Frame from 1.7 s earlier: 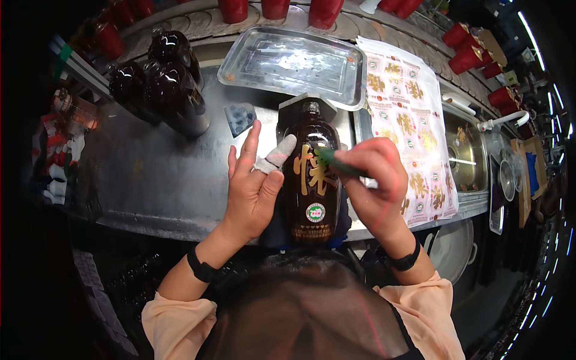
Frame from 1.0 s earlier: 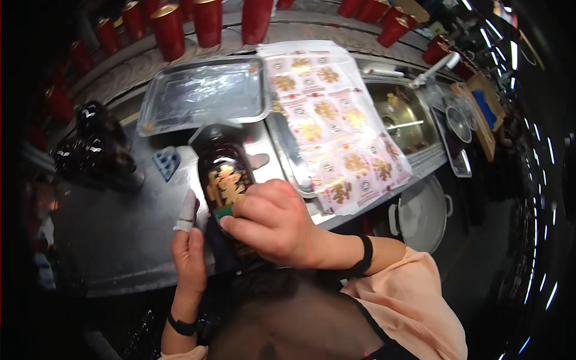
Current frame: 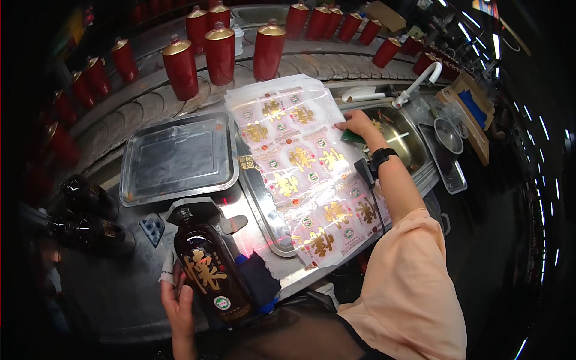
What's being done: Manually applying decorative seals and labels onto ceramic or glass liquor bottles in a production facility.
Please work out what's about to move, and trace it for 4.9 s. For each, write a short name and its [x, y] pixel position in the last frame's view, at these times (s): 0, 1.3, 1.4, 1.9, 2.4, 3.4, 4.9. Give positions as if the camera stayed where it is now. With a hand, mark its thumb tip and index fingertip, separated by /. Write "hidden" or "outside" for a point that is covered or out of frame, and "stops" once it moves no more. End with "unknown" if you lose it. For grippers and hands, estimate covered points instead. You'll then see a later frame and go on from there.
dark bottle with gold character: [210, 268] [190, 272] [190, 270] [191, 269] [188, 268] [184, 270] [192, 264]
green squeegee: [353, 138] [251, 251] [250, 251] [247, 252] [245, 253] [244, 258] [243, 259]
left hand: [186, 286]/[170, 257] [180, 239]/[179, 223] [182, 240]/[180, 223] [181, 243]/[179, 225] [176, 240]/[178, 223] [181, 242]/[182, 224] [181, 243]/[179, 220]
right hand: [335, 125]/[344, 123] [220, 223]/[219, 218] [213, 226]/[216, 217] [209, 225]/[212, 217] [212, 224]/[214, 218] [212, 227]/[215, 215] [208, 231]/[210, 220]

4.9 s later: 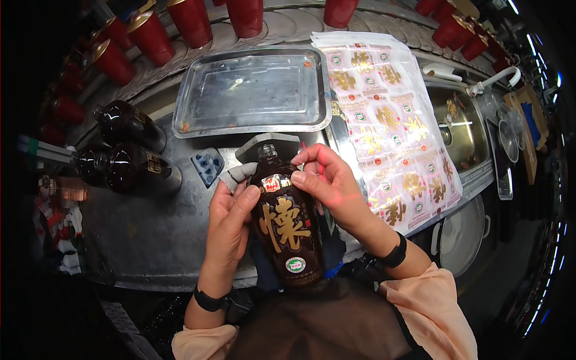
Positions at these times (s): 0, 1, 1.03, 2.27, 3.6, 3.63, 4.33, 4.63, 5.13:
green squeegee: [328, 216] [327, 218] [326, 218] [291, 157] [327, 185] [327, 182] [330, 184] [340, 179] [314, 177]
left hand: [256, 188]/[252, 160] [258, 189]/[256, 162] [259, 190]/[255, 163] [271, 197]/[260, 161] [262, 197]/[266, 188] [260, 200]/[264, 190] [272, 205]/[271, 189] [300, 214]/[291, 195] [254, 224]/[253, 198]
right hand: [293, 177]/[295, 165] [292, 177]/[297, 165] [295, 174]/[299, 165] [284, 159]/[280, 145] [319, 167]/[323, 157] [318, 165]/[321, 155] [321, 168]/[328, 160] [332, 162]/[337, 152] [312, 183]/[310, 166]

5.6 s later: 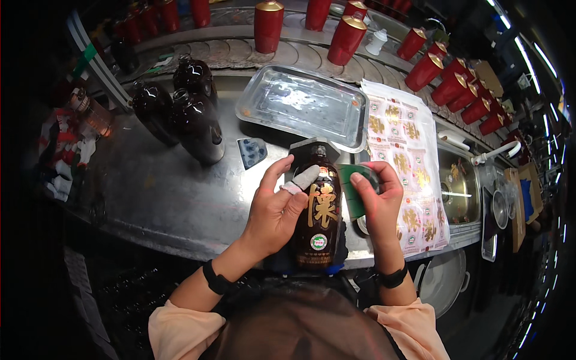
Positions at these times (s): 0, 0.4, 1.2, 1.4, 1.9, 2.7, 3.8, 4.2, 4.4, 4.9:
dark bottle with gold character: [319, 207] [319, 207] [252, 332] outside outside outside hidden hidden hidden hidden
green squeegee: [356, 187] [381, 222] hidden hidden hidden hidden hidden hidden hidden hidden
small gold and red logo decal: [323, 172] [323, 172] [231, 331] hidden hidden hidden hidden hidden hidden hidden
dark bottle with square gold mark: [197, 127] [197, 127] [197, 127] [197, 127] [197, 127] [197, 127] [194, 141] [313, 210] [326, 213] [323, 217]
left hand: [301, 193]/[305, 179] [288, 142]/[290, 152] [206, 304]/[200, 293] outside unknown
right hand: [353, 174]/[360, 168] [381, 207]/[381, 200] [325, 279]/[307, 235] [287, 287]/[244, 255] [267, 293]/[239, 276] [270, 307]/[250, 285] [332, 244]/[337, 209] [310, 265]/[336, 196] [321, 277]/[334, 207] [335, 269]/[355, 215]

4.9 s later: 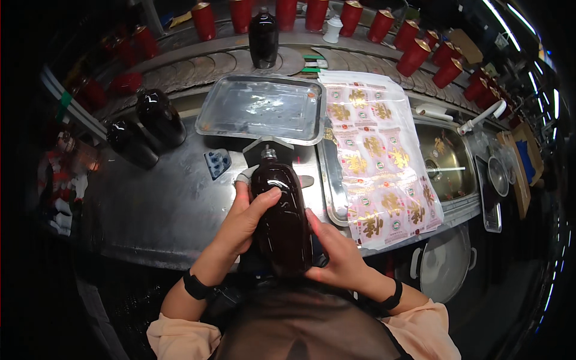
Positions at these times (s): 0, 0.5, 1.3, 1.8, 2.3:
green squeegee: hidden [397, 244] [433, 243] [442, 239] [368, 216]
dark bottle with square gold mark: [281, 214] [267, 211] [264, 214] [266, 211] [270, 208]
large gold character decal: [417, 211] [417, 211] [417, 211] [415, 208] [318, 161]
left hand: [276, 189]/[266, 174] [250, 190]/[247, 171] [233, 185]/[244, 179] [247, 190]/[247, 174] [205, 186]/[217, 173]
right hand: [307, 266]/[310, 208] [401, 217]/[403, 211] [434, 221]/[436, 223] [443, 211]/[443, 212] [351, 166]/[350, 162]

